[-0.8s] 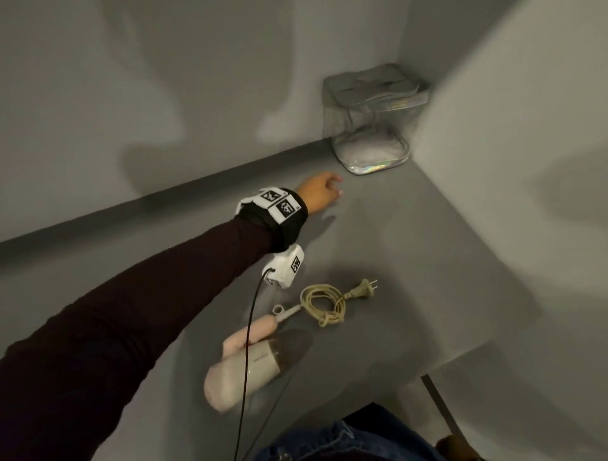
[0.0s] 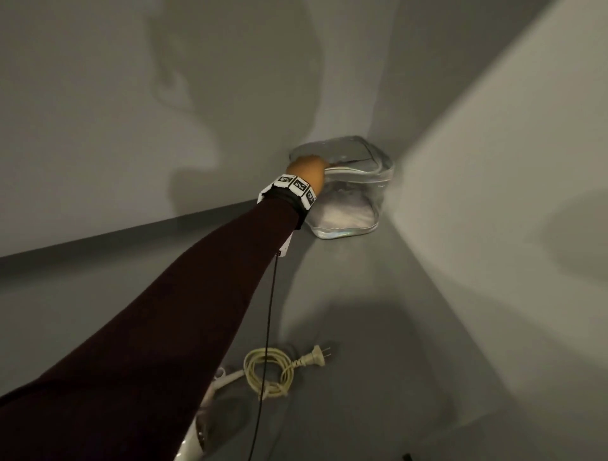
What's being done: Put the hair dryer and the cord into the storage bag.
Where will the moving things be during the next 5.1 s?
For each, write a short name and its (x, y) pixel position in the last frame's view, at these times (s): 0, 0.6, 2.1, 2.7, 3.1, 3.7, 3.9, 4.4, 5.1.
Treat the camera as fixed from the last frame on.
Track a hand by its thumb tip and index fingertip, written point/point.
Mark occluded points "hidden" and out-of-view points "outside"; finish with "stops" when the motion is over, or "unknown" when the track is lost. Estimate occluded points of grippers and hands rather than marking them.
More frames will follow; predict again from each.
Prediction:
clear storage bag with holographic lid: hidden hidden hidden (142, 336) (145, 338) (148, 349) (139, 353) (124, 352) (143, 346)
pink and white hair dryer with coiled cord: (193, 435) (193, 435) (193, 435) (177, 449) (131, 382) outside outside (67, 372) outside

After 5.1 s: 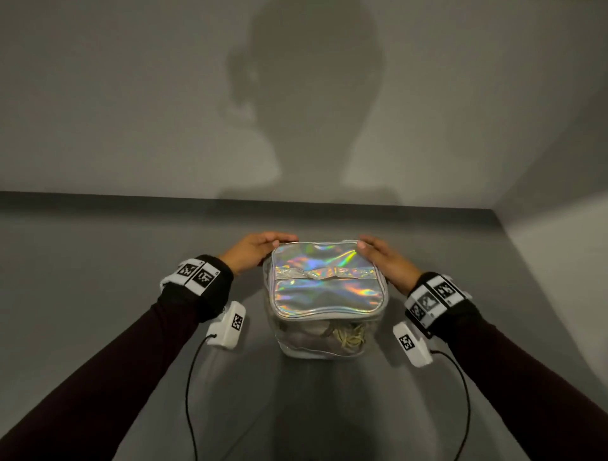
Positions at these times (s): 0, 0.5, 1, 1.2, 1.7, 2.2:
left hand: (280, 242)/(293, 233) (264, 251)/(264, 250) (329, 307)/(327, 302) (322, 273)/(317, 252) (316, 251)/(294, 259) (317, 254)/(309, 255)
right hand: (357, 245)/(353, 240) (352, 239)/(352, 250) (369, 234)/(355, 244) (371, 248)/(358, 244) (395, 264)/(390, 265) (311, 296)/(330, 298)

